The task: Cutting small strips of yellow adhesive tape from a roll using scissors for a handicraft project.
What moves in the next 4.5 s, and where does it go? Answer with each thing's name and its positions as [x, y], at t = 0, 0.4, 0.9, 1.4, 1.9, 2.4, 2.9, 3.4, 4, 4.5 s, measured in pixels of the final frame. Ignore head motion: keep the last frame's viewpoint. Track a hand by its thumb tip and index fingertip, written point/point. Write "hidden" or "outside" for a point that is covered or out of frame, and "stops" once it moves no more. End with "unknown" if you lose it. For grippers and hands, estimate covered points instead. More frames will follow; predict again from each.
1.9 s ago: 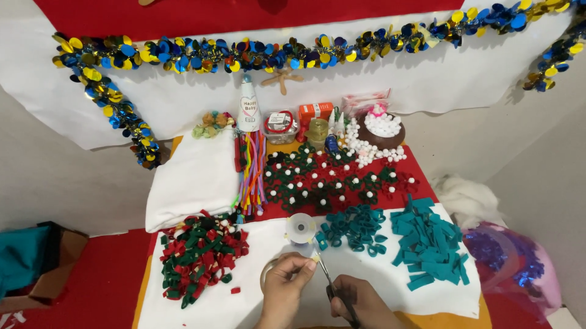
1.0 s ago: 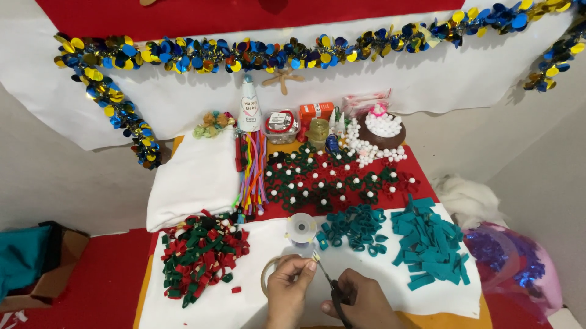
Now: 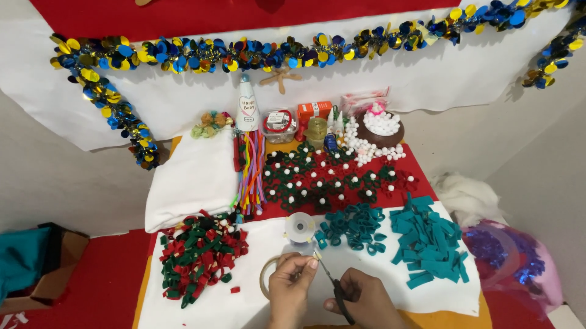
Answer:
black-handled scissors: [335, 284] [335, 281] [346, 264] [345, 266] [336, 273] [333, 277] stops
left hand: [315, 262]/[316, 259] [315, 259]/[316, 258] [312, 271]/[319, 266] [318, 267]/[310, 278] [313, 260]/[303, 230] [303, 253]/[282, 225] [297, 254]/[280, 227] [311, 267]/[308, 234] [290, 252]/[275, 241] [287, 247]/[272, 242]
right hand: [322, 303]/[342, 296] [322, 301]/[344, 295] [333, 286]/[357, 256] [332, 287]/[356, 261] [329, 292]/[343, 264] [328, 295]/[340, 267] [333, 294]/[344, 265] [333, 297]/[341, 269] stops

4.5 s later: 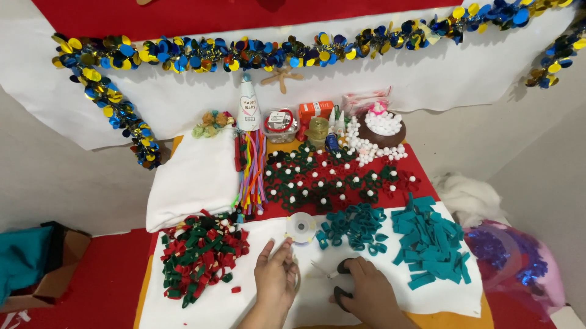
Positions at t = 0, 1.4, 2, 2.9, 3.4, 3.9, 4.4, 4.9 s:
black-handled scissors: [335, 278] [331, 279] [348, 283] [325, 281] [333, 280] stops
left hand: [287, 246]/[273, 241] [278, 246]/[269, 239] [295, 283]/[305, 280] [308, 301]/[314, 297] [316, 315]/[320, 307] [318, 313]/[306, 324] [315, 308]/[289, 321] [318, 312]/[303, 310]
right hand: [333, 298]/[343, 270] [327, 299]/[336, 266] [361, 303]/[351, 263] [331, 284]/[326, 280] [321, 293]/[325, 299] [358, 271]/[371, 276] [361, 262]/[367, 268] [384, 247]/[385, 244]

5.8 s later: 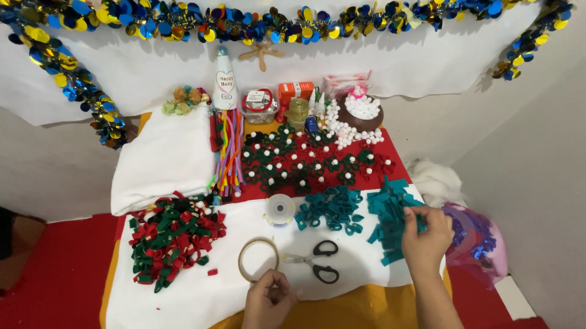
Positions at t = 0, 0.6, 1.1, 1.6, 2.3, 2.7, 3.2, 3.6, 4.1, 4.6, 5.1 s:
teal felt strip: [409, 216] [325, 250] [301, 278] [304, 280] [307, 280] [304, 287] [295, 277] [291, 275] [287, 274] [289, 275] [291, 281]
left hand: [300, 291]/[285, 290] [302, 277]/[315, 282] [300, 279]/[307, 273] [298, 284]/[310, 274] [299, 284]/[310, 275] [300, 284]/[304, 281] [290, 277]/[293, 277] [287, 277]/[286, 275] [282, 278]/[283, 275] [284, 277]/[286, 276] [288, 282]/[288, 281]
right hand: [408, 211]/[411, 214] [335, 261]/[339, 256] [311, 285]/[305, 279] [307, 282]/[303, 271] [311, 279]/[310, 272] [305, 284]/[307, 282] [303, 269]/[301, 265] [290, 223]/[291, 235] [291, 224]/[287, 229] [299, 264]/[297, 267] [302, 274]/[304, 276]

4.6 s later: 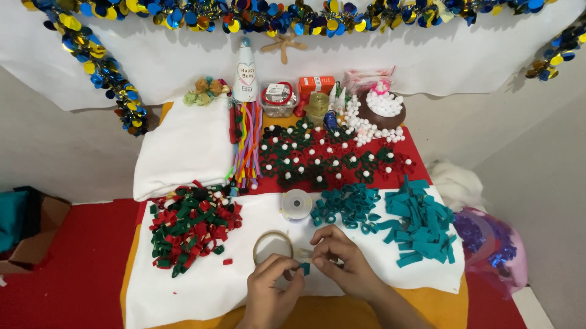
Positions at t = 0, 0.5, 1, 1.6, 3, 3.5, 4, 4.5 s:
teal felt strip: [304, 269] [307, 275] [303, 283] [304, 283] [309, 270] stops
left hand: [300, 270]/[301, 270] [303, 276]/[303, 275] [303, 282]/[303, 283] [303, 283]/[306, 281] [306, 271]/[307, 272] stops
right hand: [316, 259]/[313, 261] [319, 269]/[320, 271] [309, 282]/[313, 280] [311, 274]/[310, 267] [311, 271]/[309, 263] [313, 270]/[317, 266] [313, 269]/[306, 262] [313, 270]/[307, 264]

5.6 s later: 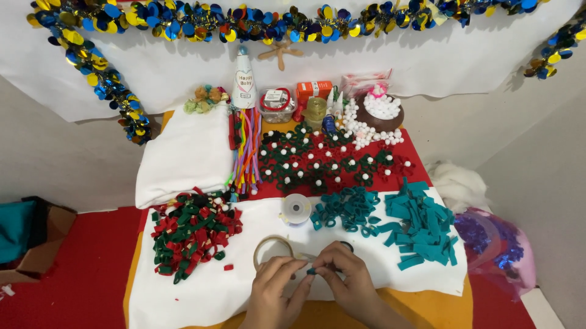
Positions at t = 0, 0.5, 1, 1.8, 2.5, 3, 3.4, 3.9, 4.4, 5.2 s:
teal felt strip: [311, 271] [311, 269] [310, 268] [312, 271] [314, 268] [347, 232] hidden hidden hidden hidden
teal felt strip: hidden hidden hidden hidden hidden hidden hidden hidden [404, 212] [357, 251]
left hand: [310, 276]/[308, 261] [316, 281]/[312, 255] [310, 274]/[311, 261] [314, 280]/[309, 269] [311, 279]/[311, 266] [309, 280]/[307, 268] [309, 280]/[306, 268] [312, 277]/[299, 289] [312, 277]/[303, 282] [317, 283]/[320, 261]
right hand: [318, 266]/[314, 268] [320, 265]/[314, 263] [318, 267]/[312, 261] [318, 271]/[317, 267] [320, 274]/[318, 269] [343, 238]/[346, 231] [358, 234]/[359, 228] [448, 207]/[451, 203] [399, 219]/[401, 211] [360, 250]/[361, 241]

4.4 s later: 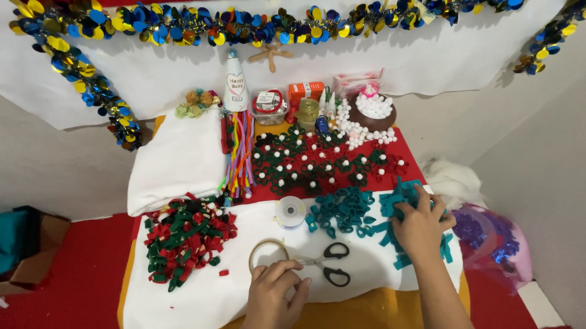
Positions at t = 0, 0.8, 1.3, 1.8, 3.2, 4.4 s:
teal felt strip: [399, 211] [353, 253] [323, 279] [318, 275] [303, 269] [282, 262]
left hand: [308, 280]/[300, 285] [314, 286]/[316, 264] [316, 289]/[322, 283] [313, 284]/[312, 278] [301, 272]/[300, 272] [280, 262]/[281, 264]
right hand: [394, 219]/[396, 210] [356, 251]/[357, 242] [323, 274]/[325, 270] [322, 278]/[321, 270] [308, 268]/[304, 261] [283, 224]/[284, 225]

